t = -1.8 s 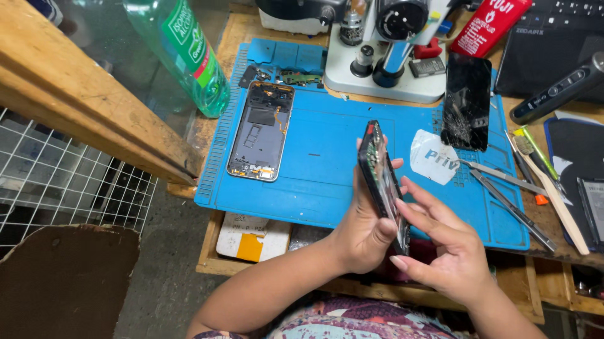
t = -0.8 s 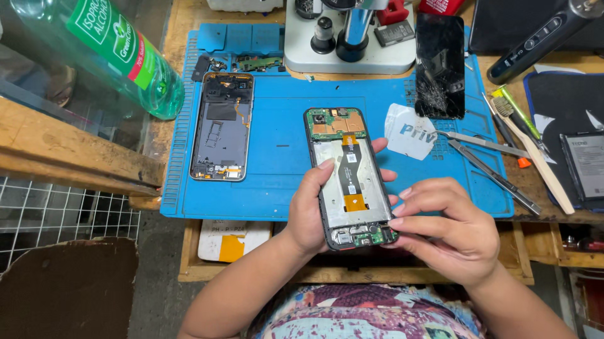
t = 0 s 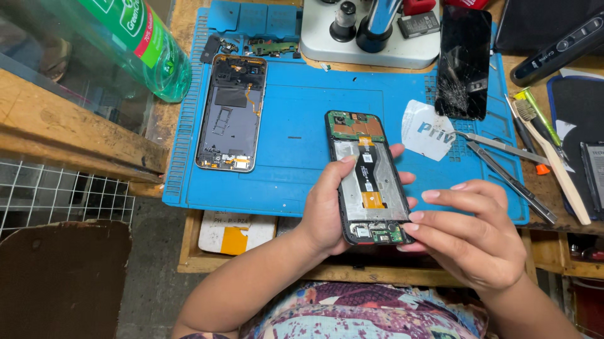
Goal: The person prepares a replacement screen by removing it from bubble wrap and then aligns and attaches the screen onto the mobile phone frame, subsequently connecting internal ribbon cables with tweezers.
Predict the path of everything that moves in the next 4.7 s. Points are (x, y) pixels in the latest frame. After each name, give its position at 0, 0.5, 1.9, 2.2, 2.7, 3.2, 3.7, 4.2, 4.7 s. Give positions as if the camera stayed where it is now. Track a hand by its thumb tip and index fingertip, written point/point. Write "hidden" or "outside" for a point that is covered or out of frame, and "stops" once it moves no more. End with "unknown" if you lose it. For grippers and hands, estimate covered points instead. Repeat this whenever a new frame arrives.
phone frame with exposed circuit boards: (366, 178) (375, 184) (406, 218) (408, 222) (412, 224) (413, 223) (413, 226) (414, 229) (417, 232)
left hand: (347, 156)/(397, 149) (354, 160)/(410, 157) (406, 270)/(426, 265) (402, 268)/(429, 265) (409, 276)/(434, 273) (413, 271)/(434, 271) (412, 276)/(434, 277) stops
right hand: (403, 240)/(411, 224) (398, 250)/(411, 233) (431, 261)/(448, 262) (430, 273)/(456, 265) (454, 284)/(459, 269) (491, 246)/(511, 238) (470, 291)/(462, 274) (467, 293)/(459, 275) (459, 297)/(461, 272)

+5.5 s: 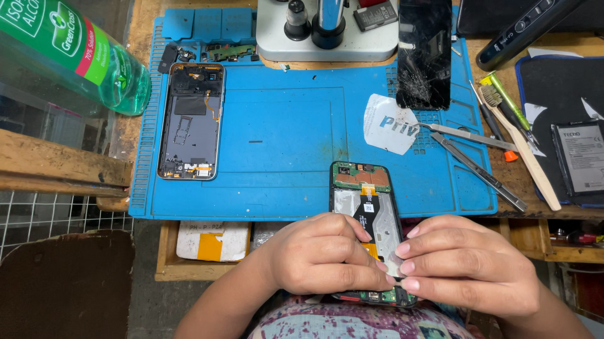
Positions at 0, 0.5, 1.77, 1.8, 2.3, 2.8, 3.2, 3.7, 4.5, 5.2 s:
right hand: (420, 296)/(408, 277) (402, 307)/(406, 279) (407, 302)/(410, 277) (407, 302)/(410, 277) (402, 292)/(409, 279) (403, 293)/(408, 282) (402, 292)/(405, 281) (401, 291)/(407, 271) (399, 285)/(405, 277) (408, 291)/(412, 277)

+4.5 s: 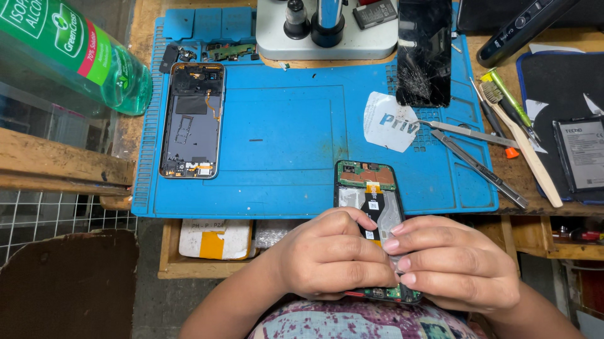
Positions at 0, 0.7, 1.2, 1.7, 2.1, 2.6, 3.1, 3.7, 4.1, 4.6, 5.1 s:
right hand: (400, 280)/(406, 272) (409, 286)/(412, 272) (407, 285)/(410, 274) (409, 287)/(410, 274) (407, 289)/(408, 276) (411, 291)/(414, 276) (414, 290)/(415, 277) (409, 287)/(421, 275) (413, 289)/(416, 279) (410, 293)/(416, 283) (420, 298)/(422, 287)

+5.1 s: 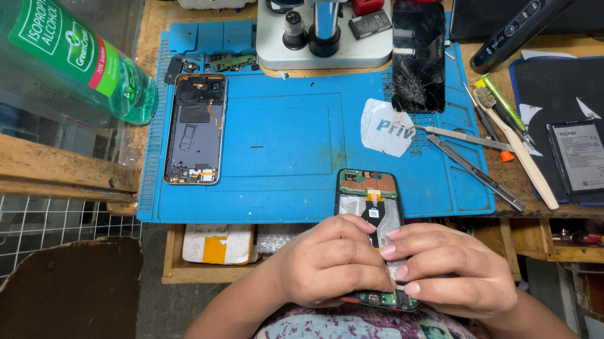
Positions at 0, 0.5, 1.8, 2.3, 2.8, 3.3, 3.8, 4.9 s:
phone frame with exposed circuit boards: (373, 238) (370, 240) (433, 163) (396, 169) (375, 174) (380, 184) (328, 207) (335, 211)
black replacement screen with red tab: hidden hidden (433, 159) (396, 166) (375, 170) (378, 186) hidden hidden
left hand: (370, 282)/(389, 279) (371, 292)/(386, 286) (341, 201)/(331, 149) (320, 181)/(327, 147) (288, 166)/(313, 141) (296, 218)/(338, 143) (269, 182)/(347, 150) (283, 171)/(353, 157)
right hand: (413, 297)/(414, 285) (400, 298)/(405, 287) (451, 179)/(447, 159) (475, 185)/(430, 161) (435, 192)/(406, 178) (399, 219)/(403, 197) (381, 297)/(381, 254) (383, 277)/(386, 272)

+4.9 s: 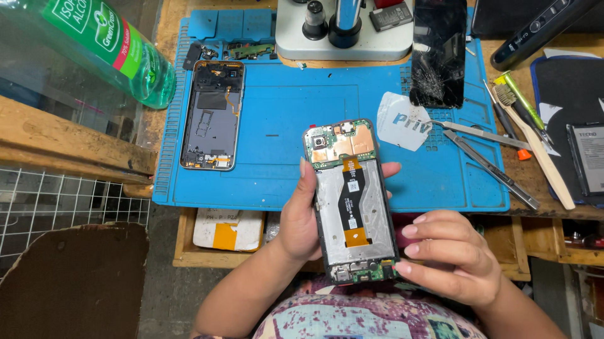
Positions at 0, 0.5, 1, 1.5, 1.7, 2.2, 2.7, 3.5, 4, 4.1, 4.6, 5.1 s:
phone frame with exposed circuit boards: (352, 202) (351, 201) (357, 217) (374, 261) (374, 261) (364, 244) (366, 237) (375, 250) (381, 260) (381, 260) (382, 261) (390, 266)
left hand: (301, 159)/(372, 148) (306, 159)/(365, 149) (312, 182)/(383, 176) (345, 244)/(394, 226) (340, 244)/(393, 225) (323, 223)/(392, 206) (323, 213)/(398, 211) (344, 249)/(400, 209) (352, 247)/(404, 218) (352, 238)/(406, 231) (349, 233)/(398, 227) (362, 255)/(406, 233)
right hand: (397, 270)/(402, 264) (398, 254)/(401, 245) (408, 253)/(414, 238) (380, 245)/(389, 225) (386, 244)/(397, 233) (405, 260)/(406, 244) (413, 229)/(409, 213) (403, 231)/(401, 220) (395, 238)/(400, 193) (394, 239)/(398, 192) (397, 243)/(404, 197) (410, 252)/(421, 201)

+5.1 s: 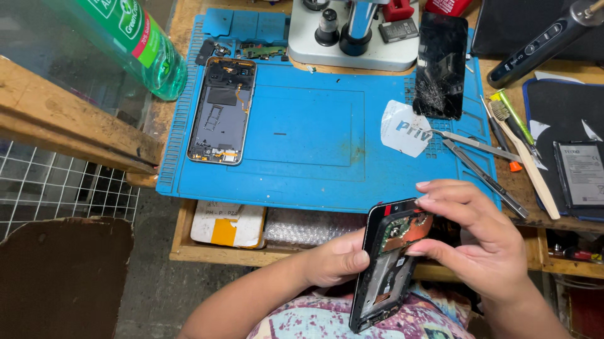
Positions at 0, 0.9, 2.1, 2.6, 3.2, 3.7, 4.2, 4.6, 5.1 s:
phone frame with exposed circuit boards: (390, 266) (391, 268) (408, 282) (409, 284) (409, 284) (416, 292) (412, 291) (417, 291) (407, 283)
black replacement screen with red tab: (374, 259) (374, 257) (393, 269) (395, 270) (396, 270) (404, 275) (397, 274) (396, 274) (390, 269)
left hand: (362, 255)/(403, 237) (370, 277)/(411, 229) (390, 328)/(421, 247) (393, 331)/(420, 249) (397, 318)/(422, 246) (398, 323)/(424, 251) (392, 324)/(420, 255) (388, 329)/(419, 255) (380, 311)/(414, 252)
right hand: (411, 252)/(424, 203) (408, 253)/(419, 242) (410, 276)/(425, 267) (421, 280)/(434, 270) (438, 270)/(441, 234) (447, 276)/(450, 260) (445, 279)/(431, 247) (455, 287)/(448, 244) (442, 274)/(431, 248)

